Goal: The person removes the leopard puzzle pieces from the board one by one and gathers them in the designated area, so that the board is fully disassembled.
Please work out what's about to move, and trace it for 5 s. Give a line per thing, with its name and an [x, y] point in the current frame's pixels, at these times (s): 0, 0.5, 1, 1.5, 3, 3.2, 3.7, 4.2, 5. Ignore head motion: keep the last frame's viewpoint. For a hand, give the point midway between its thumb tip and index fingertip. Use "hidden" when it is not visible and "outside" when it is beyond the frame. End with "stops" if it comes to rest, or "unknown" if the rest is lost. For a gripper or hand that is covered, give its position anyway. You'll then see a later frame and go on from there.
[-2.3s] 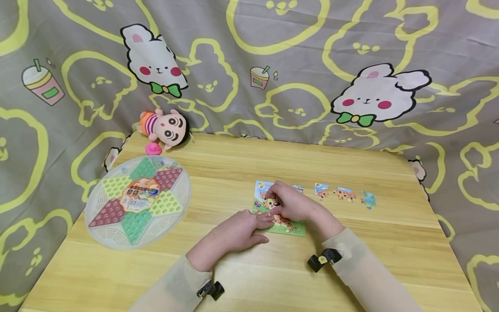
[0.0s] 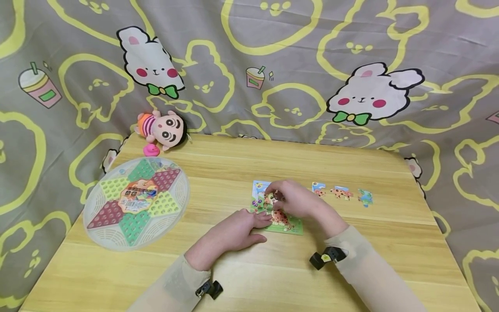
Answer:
puzzle piece with leopard cheek and purple flower: [270, 199] [289, 198] [316, 200] [324, 212] [320, 209] stops
left hand: [271, 232] [271, 233] [272, 233] [272, 233] [272, 233] [279, 235] [287, 240] unknown
right hand: [269, 202] [292, 197] [321, 200] [327, 215] [323, 209] [314, 207] [284, 204] [277, 204] [278, 204]

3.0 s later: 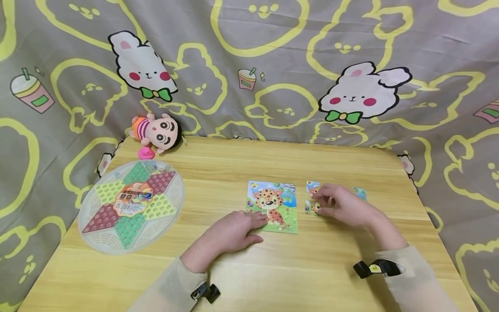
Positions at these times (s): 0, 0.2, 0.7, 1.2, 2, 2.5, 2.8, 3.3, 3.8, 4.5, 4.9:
puzzle piece with leopard nose: [271, 203] [271, 203] [271, 203] [270, 203] [270, 202] [270, 201] [270, 202] [270, 202] [269, 202] [275, 200] [290, 198]
left hand: [267, 232] [273, 234] [281, 238] unknown
right hand: [316, 207] [307, 205] [278, 203] [272, 204] [273, 203] [273, 203] [274, 202] [273, 202] [272, 203] [277, 200] [291, 199]

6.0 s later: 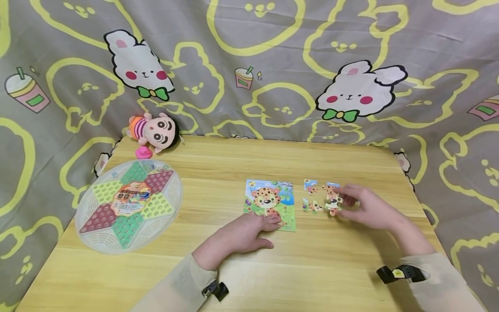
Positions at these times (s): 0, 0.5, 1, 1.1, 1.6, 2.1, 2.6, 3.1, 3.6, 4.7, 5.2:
blue and green puzzle piece with tail tip: [286, 201] [286, 201] [286, 201] [286, 201] [286, 201] [286, 201] [286, 201] [287, 201] [287, 201] [300, 196] [330, 197]
left hand: [278, 238] [278, 238] [278, 238] [278, 238] [289, 239] stops
right hand: [336, 203] [335, 209] [336, 208] [334, 207] [296, 204] [281, 203] [282, 203] [282, 205] [282, 205] [302, 198] [332, 198]

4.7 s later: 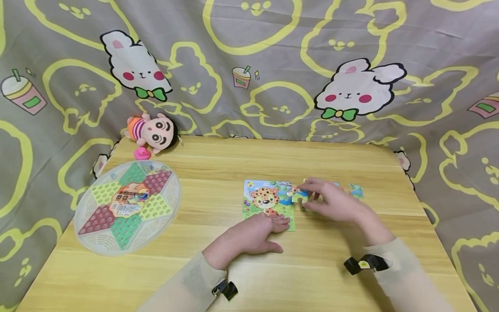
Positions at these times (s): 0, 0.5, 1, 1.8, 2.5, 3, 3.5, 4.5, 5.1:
blue and green puzzle piece with tail tip: [299, 196] [328, 197] [356, 205] [360, 213] stops
left hand: [288, 241] [288, 240] [288, 240] [287, 240] [288, 240] [274, 239] [272, 239] [268, 241] [268, 241]
right hand: [301, 198] [331, 198] [360, 208] [365, 216] [364, 207] [325, 202] [290, 203] [251, 212] [252, 215]

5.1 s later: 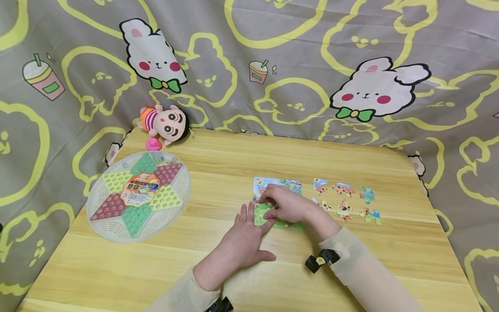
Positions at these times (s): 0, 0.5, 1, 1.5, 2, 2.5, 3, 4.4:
green grass corner puzzle piece: [263, 213] [263, 213] [263, 212] [263, 212] [263, 209] [269, 204] [299, 206] [322, 229]
right hand: [262, 212] [262, 212] [262, 212] [263, 210] [266, 204] [271, 198] [304, 202] [322, 224]

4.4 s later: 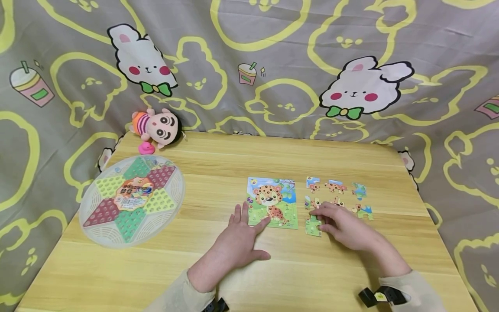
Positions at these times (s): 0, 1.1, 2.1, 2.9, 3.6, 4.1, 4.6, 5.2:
right hand: [315, 221] [319, 227] [319, 227] [276, 211] [268, 215] stops

